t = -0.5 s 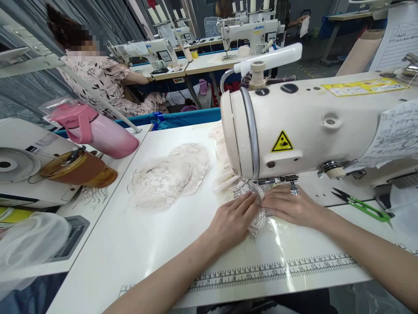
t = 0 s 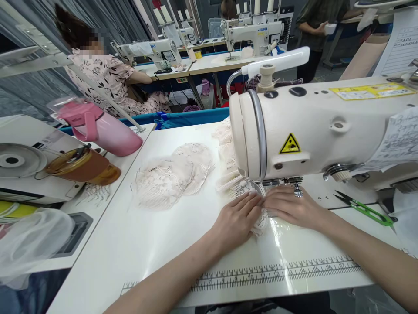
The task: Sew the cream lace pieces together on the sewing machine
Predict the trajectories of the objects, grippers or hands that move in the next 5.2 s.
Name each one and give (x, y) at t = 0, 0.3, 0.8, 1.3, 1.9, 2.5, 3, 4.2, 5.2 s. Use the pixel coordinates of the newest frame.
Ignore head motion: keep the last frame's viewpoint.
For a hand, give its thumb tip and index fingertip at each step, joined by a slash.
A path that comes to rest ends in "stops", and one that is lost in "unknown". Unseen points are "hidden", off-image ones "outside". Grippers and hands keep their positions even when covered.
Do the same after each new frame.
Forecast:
gathered cream lace piece: (242, 188) (240, 182) (239, 180) (237, 180) (236, 180) (236, 179) (235, 176) stops
left hand: (247, 216)/(264, 208) (241, 216)/(253, 211) (239, 211)/(252, 205) (243, 210)/(256, 192) (254, 211)/(261, 192) (250, 206)/(259, 195) (246, 201)/(255, 192) (252, 206)/(256, 188) (243, 202)/(254, 192)
right hand: (271, 207)/(263, 205) (263, 211)/(255, 210) (262, 207)/(256, 206) (268, 199)/(259, 201) (275, 194)/(262, 193) (271, 194)/(261, 194) (265, 201)/(257, 203) (271, 194)/(264, 193) (265, 200)/(256, 204)

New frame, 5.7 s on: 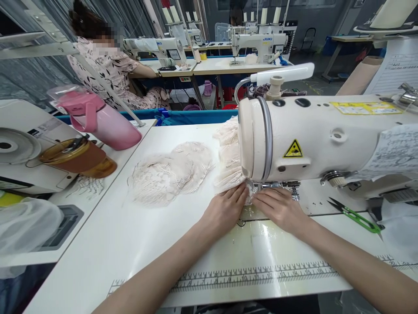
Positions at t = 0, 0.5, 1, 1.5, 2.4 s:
left hand: (239, 201)/(249, 191) (249, 205)/(251, 190) (251, 204)/(255, 190) (252, 205)/(255, 192) (252, 199)/(253, 188)
right hand: (263, 202)/(253, 203) (269, 197)/(257, 196) (272, 192)/(255, 192) (260, 205)/(258, 195) (263, 200)/(257, 191)

